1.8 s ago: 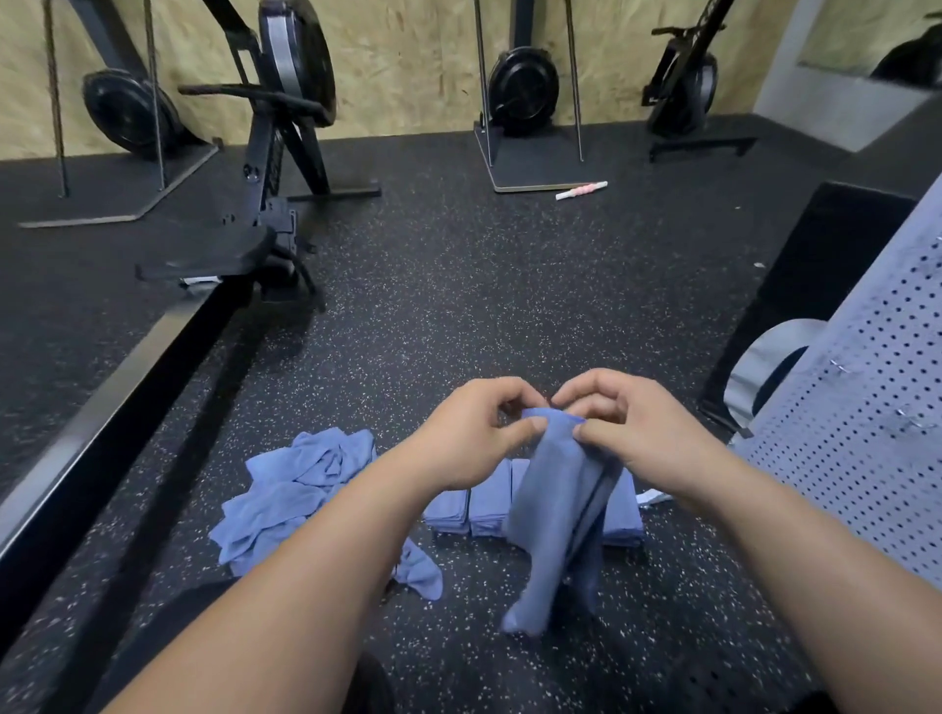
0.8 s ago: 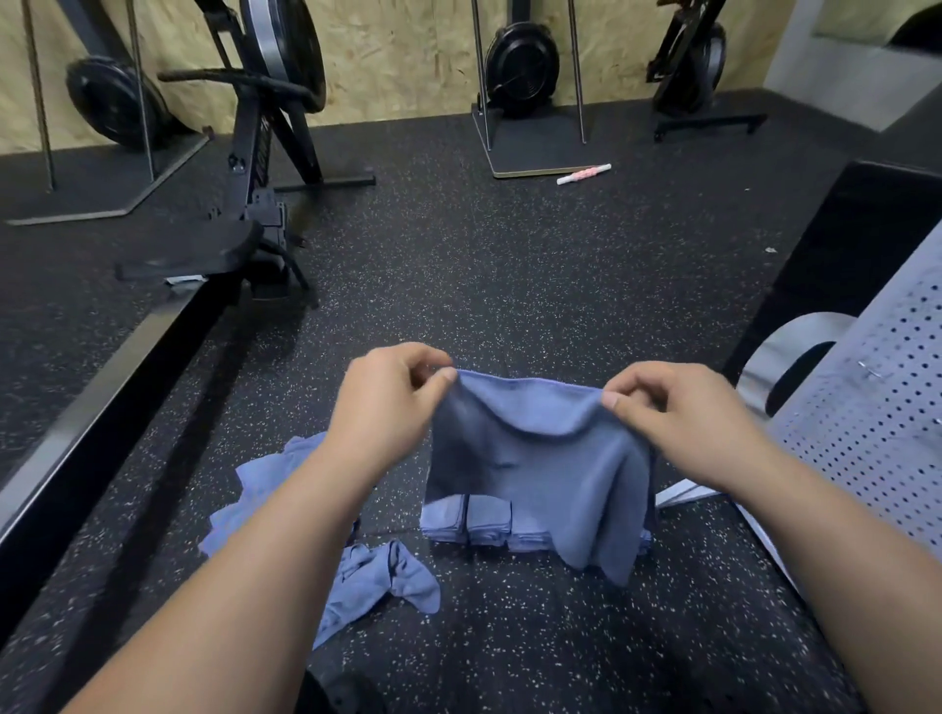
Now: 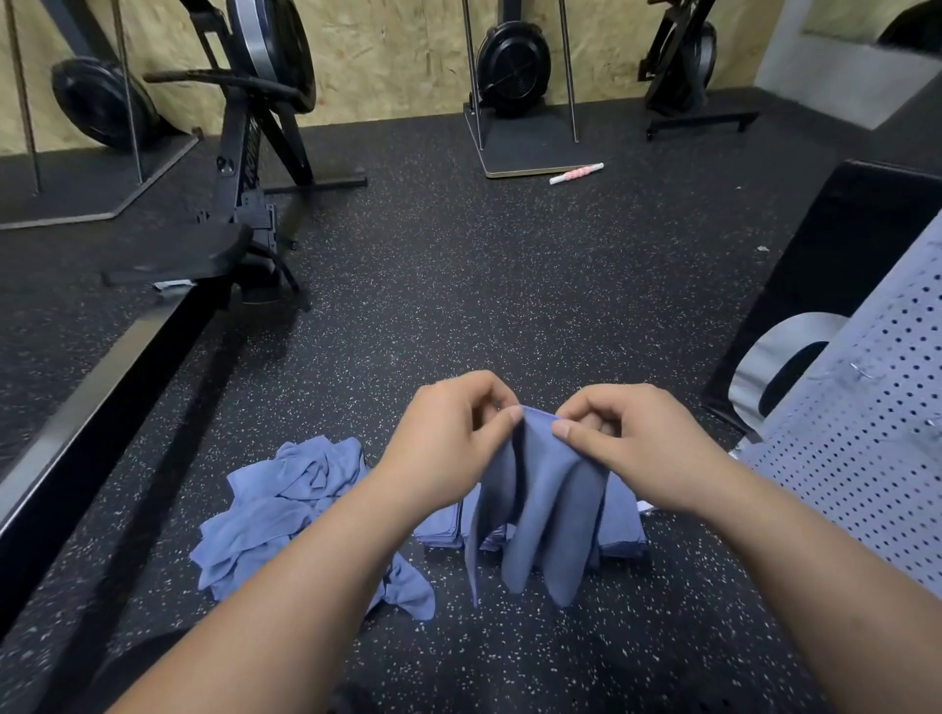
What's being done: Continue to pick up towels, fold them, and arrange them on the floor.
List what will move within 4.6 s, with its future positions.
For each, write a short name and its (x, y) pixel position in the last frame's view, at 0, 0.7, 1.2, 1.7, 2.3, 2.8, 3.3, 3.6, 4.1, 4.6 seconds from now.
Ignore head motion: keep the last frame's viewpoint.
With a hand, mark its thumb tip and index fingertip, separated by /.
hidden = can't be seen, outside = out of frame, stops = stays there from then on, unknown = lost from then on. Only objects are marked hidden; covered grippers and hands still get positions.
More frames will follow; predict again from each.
blue towel: (542, 493) (538, 439) (514, 421) (523, 481) (516, 494) (543, 510) (512, 441) (491, 395) (525, 440) (539, 401)
left hand: (514, 409)/(508, 418) (416, 361)/(418, 373) (351, 347)/(359, 351) (473, 380)/(485, 361) (535, 429)/(538, 389) (530, 431)/(526, 429) (396, 347)/(396, 351) (391, 348)/(391, 350) (389, 361)/(389, 365) (392, 347)/(394, 350)
right hand: (557, 428)/(564, 435) (602, 390)/(603, 399) (664, 371)/(661, 375) (575, 412)/(557, 403) (544, 412)/(551, 386) (542, 433)/(543, 435) (621, 406)/(627, 401) (639, 399)/(654, 404) (652, 365)/(650, 339) (680, 328)/(670, 335)

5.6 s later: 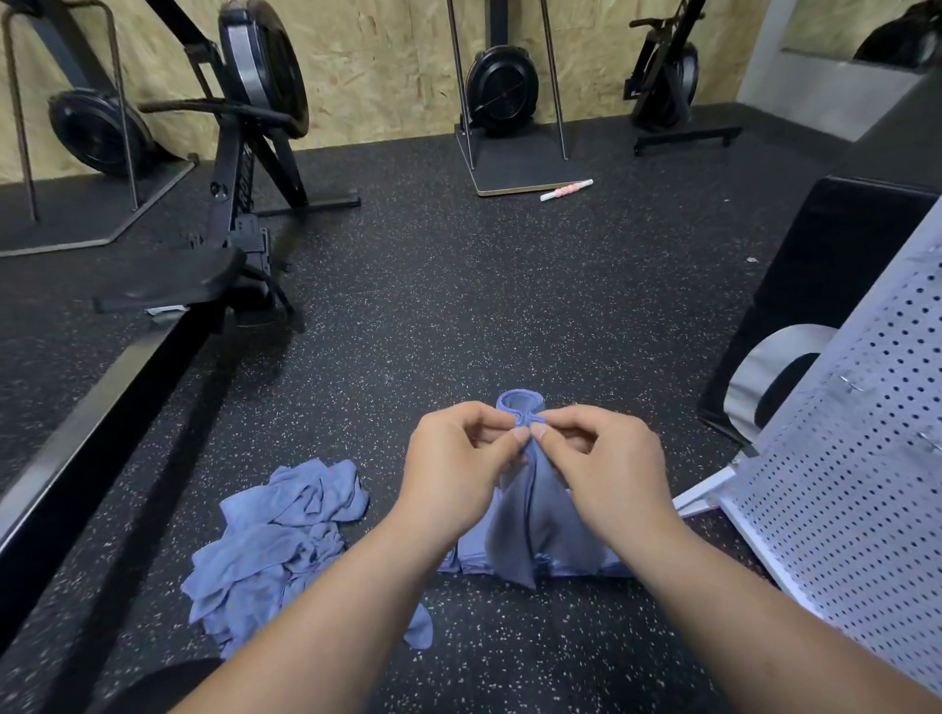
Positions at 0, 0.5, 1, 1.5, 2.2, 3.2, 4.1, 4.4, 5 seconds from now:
blue towel: (530, 501) (522, 496) (531, 491) (520, 457) (517, 484) (492, 452) (513, 408) (529, 432) (532, 428)
left hand: (520, 435)/(516, 432) (509, 445)/(535, 442) (466, 448)/(489, 428) (467, 418)/(471, 414) (459, 431)/(462, 402) (396, 354)/(406, 346) (359, 373)/(372, 371) (381, 374)/(385, 377) (398, 386)/(389, 357)
right hand: (540, 429)/(536, 427) (527, 442)/(525, 429) (559, 425)/(548, 419) (583, 425)/(580, 419) (549, 441)/(558, 440) (561, 508)/(583, 483) (639, 391)/(645, 400) (644, 373)/(658, 372) (655, 399)/(640, 371)

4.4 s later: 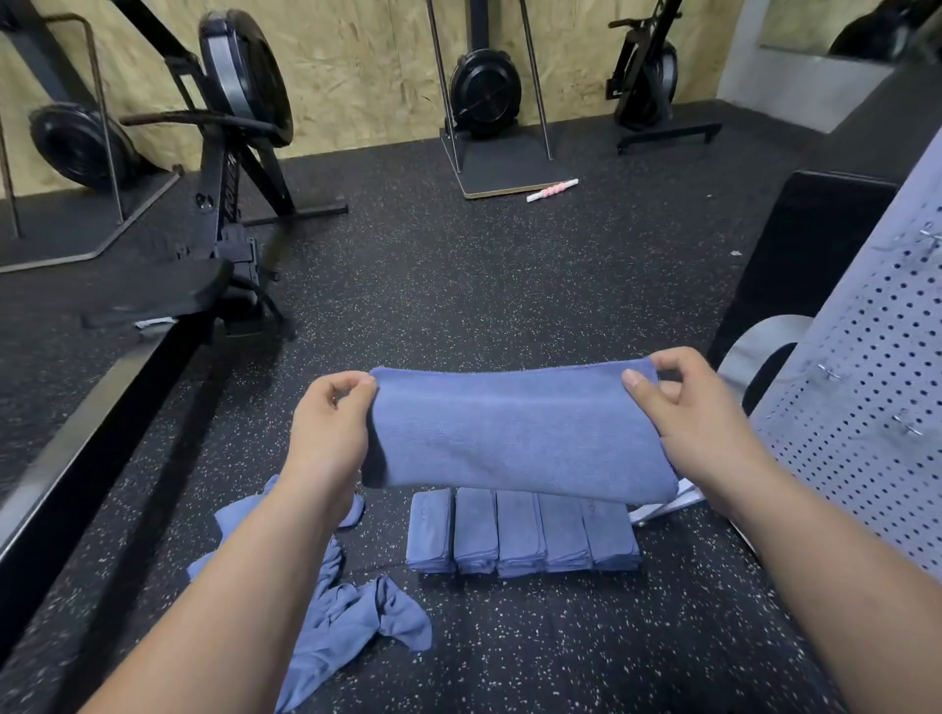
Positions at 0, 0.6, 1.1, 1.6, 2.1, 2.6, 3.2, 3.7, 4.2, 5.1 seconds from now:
blue towel: (515, 430) (517, 425) (522, 422) (513, 424) (509, 414) (518, 431) (533, 435) (572, 421) (612, 476) (588, 555)
left hand: (368, 379)/(372, 381) (385, 389)/(375, 361) (400, 438)/(419, 389) (380, 399)/(390, 395) (369, 387)/(380, 390) (394, 414)/(394, 418) (516, 478)/(521, 435) (538, 431)/(526, 419) (594, 460)/(575, 436) (582, 568)/(571, 520)
right hand: (624, 368)/(637, 367) (636, 392)/(621, 366) (629, 423)/(621, 381) (620, 392)/(607, 403) (624, 395)/(602, 401) (625, 429)/(621, 419) (552, 456)/(554, 432) (605, 410)/(608, 394) (626, 443)/(611, 433) (605, 582)/(598, 541)

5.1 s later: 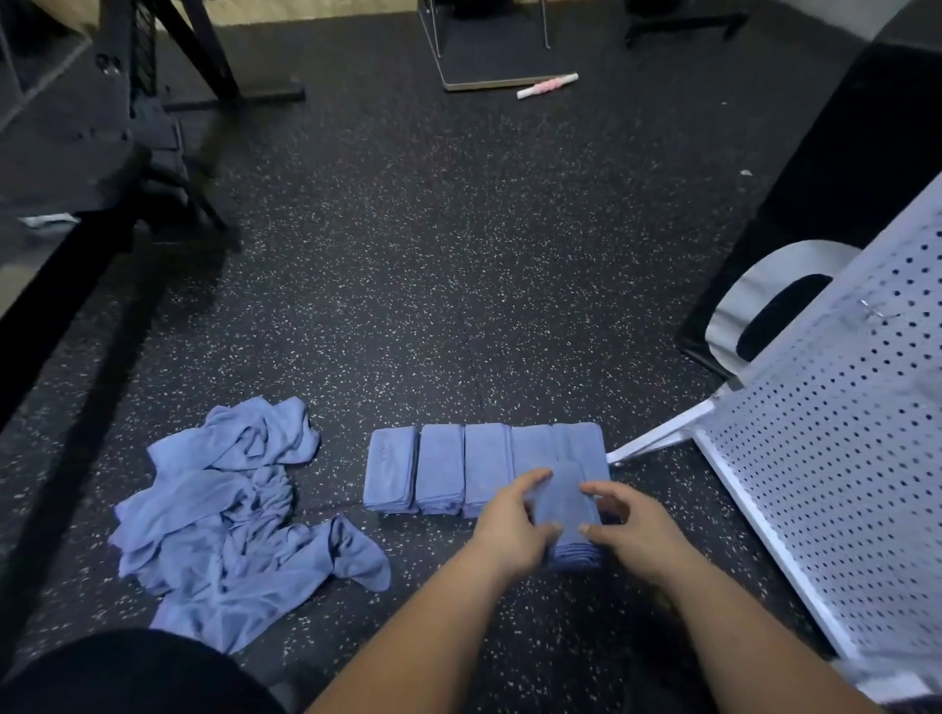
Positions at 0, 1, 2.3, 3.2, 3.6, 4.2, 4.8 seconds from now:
blue towel: (567, 512) (583, 451) (592, 454) stops
blue towel: (280, 581) (280, 581) (280, 581) (221, 603) outside outside (492, 501)
left hand: (558, 522)/(549, 469) (578, 473)/(568, 426) (297, 620)/(297, 558) (206, 559)/(200, 552) (114, 580)/(68, 576) (285, 555)/(249, 542) (297, 371)/(267, 393)
right hand: (582, 537)/(577, 493) (596, 475)/(592, 436) (384, 570)/(379, 525) (246, 565)/(236, 515) (114, 600)/(125, 583) (436, 521)/(452, 545) (628, 377)/(635, 386)

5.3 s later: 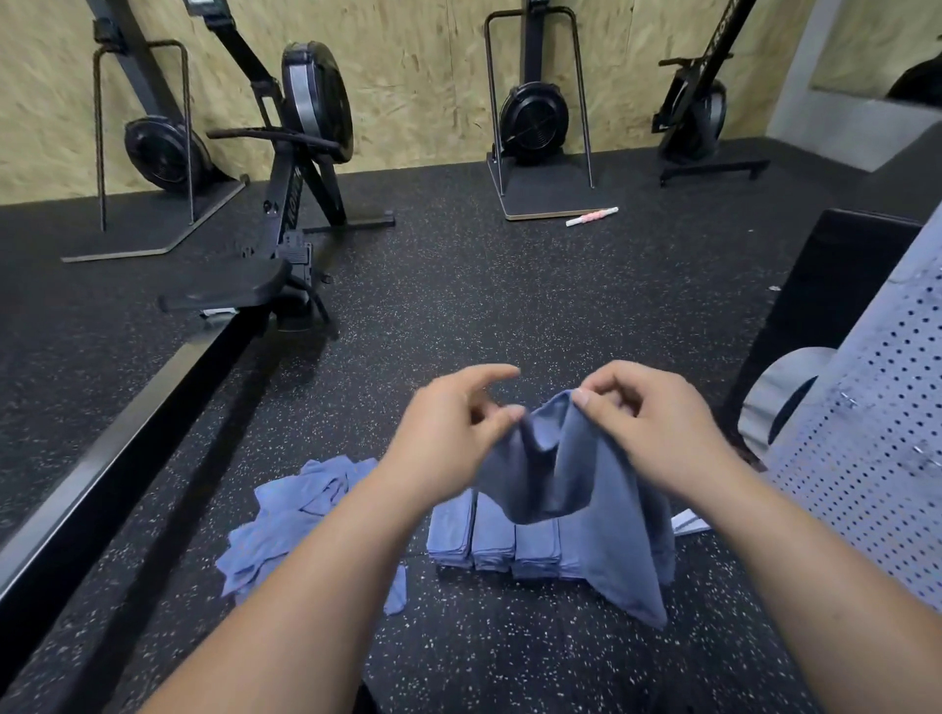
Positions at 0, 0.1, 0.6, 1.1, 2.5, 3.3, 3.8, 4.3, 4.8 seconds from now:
blue towel: (589, 493) (587, 500) (557, 468) (582, 506) (555, 484) (556, 495) (562, 483) (546, 494) (543, 454)
left hand: (519, 409)/(519, 376) (549, 424)/(556, 407) (495, 374)/(497, 382) (553, 415)/(551, 423) (507, 392)/(501, 358) (543, 408)/(536, 359) (548, 399)/(550, 409) (543, 399)/(545, 397) (461, 346)/(460, 356)
right hand: (578, 397)/(584, 405) (555, 401)/(561, 407) (593, 406)/(601, 411) (557, 414)/(564, 418) (574, 404)/(571, 397) (562, 399)/(555, 380) (560, 409)/(559, 407) (559, 409)/(562, 405) (608, 413)/(615, 413)

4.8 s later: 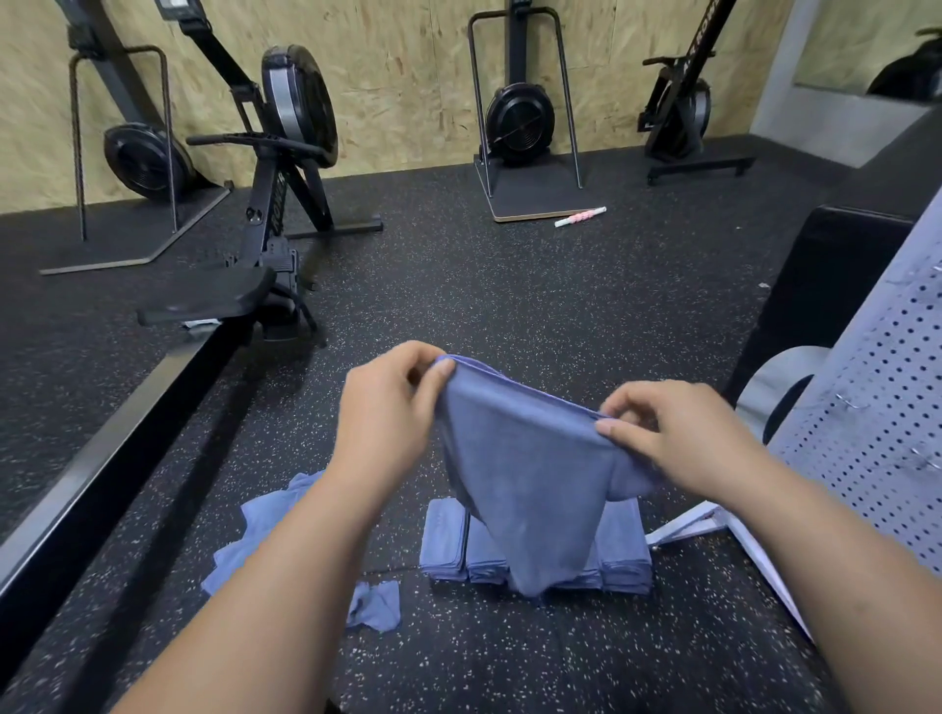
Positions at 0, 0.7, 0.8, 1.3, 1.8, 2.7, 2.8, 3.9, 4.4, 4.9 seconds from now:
blue towel: (533, 471) (517, 447) (515, 442) (530, 444) (545, 439) (538, 492) (538, 495) (529, 453) (534, 484) (552, 481)
left hand: (445, 360)/(444, 370) (405, 359)/(409, 363) (405, 364)/(409, 365) (392, 374)/(390, 372) (392, 351)/(411, 363) (534, 415)/(531, 418) (533, 415)/(529, 418) (485, 410)/(489, 410) (476, 406)/(472, 396) (536, 421)/(545, 410)
right hand: (600, 425)/(607, 426) (656, 407)/(663, 416) (654, 400)/(649, 404) (649, 381)/(651, 381) (683, 342)/(677, 358) (552, 415)/(545, 408) (552, 417)/(546, 411) (603, 411)/(591, 410) (597, 416)/(597, 417) (551, 428)/(547, 423)

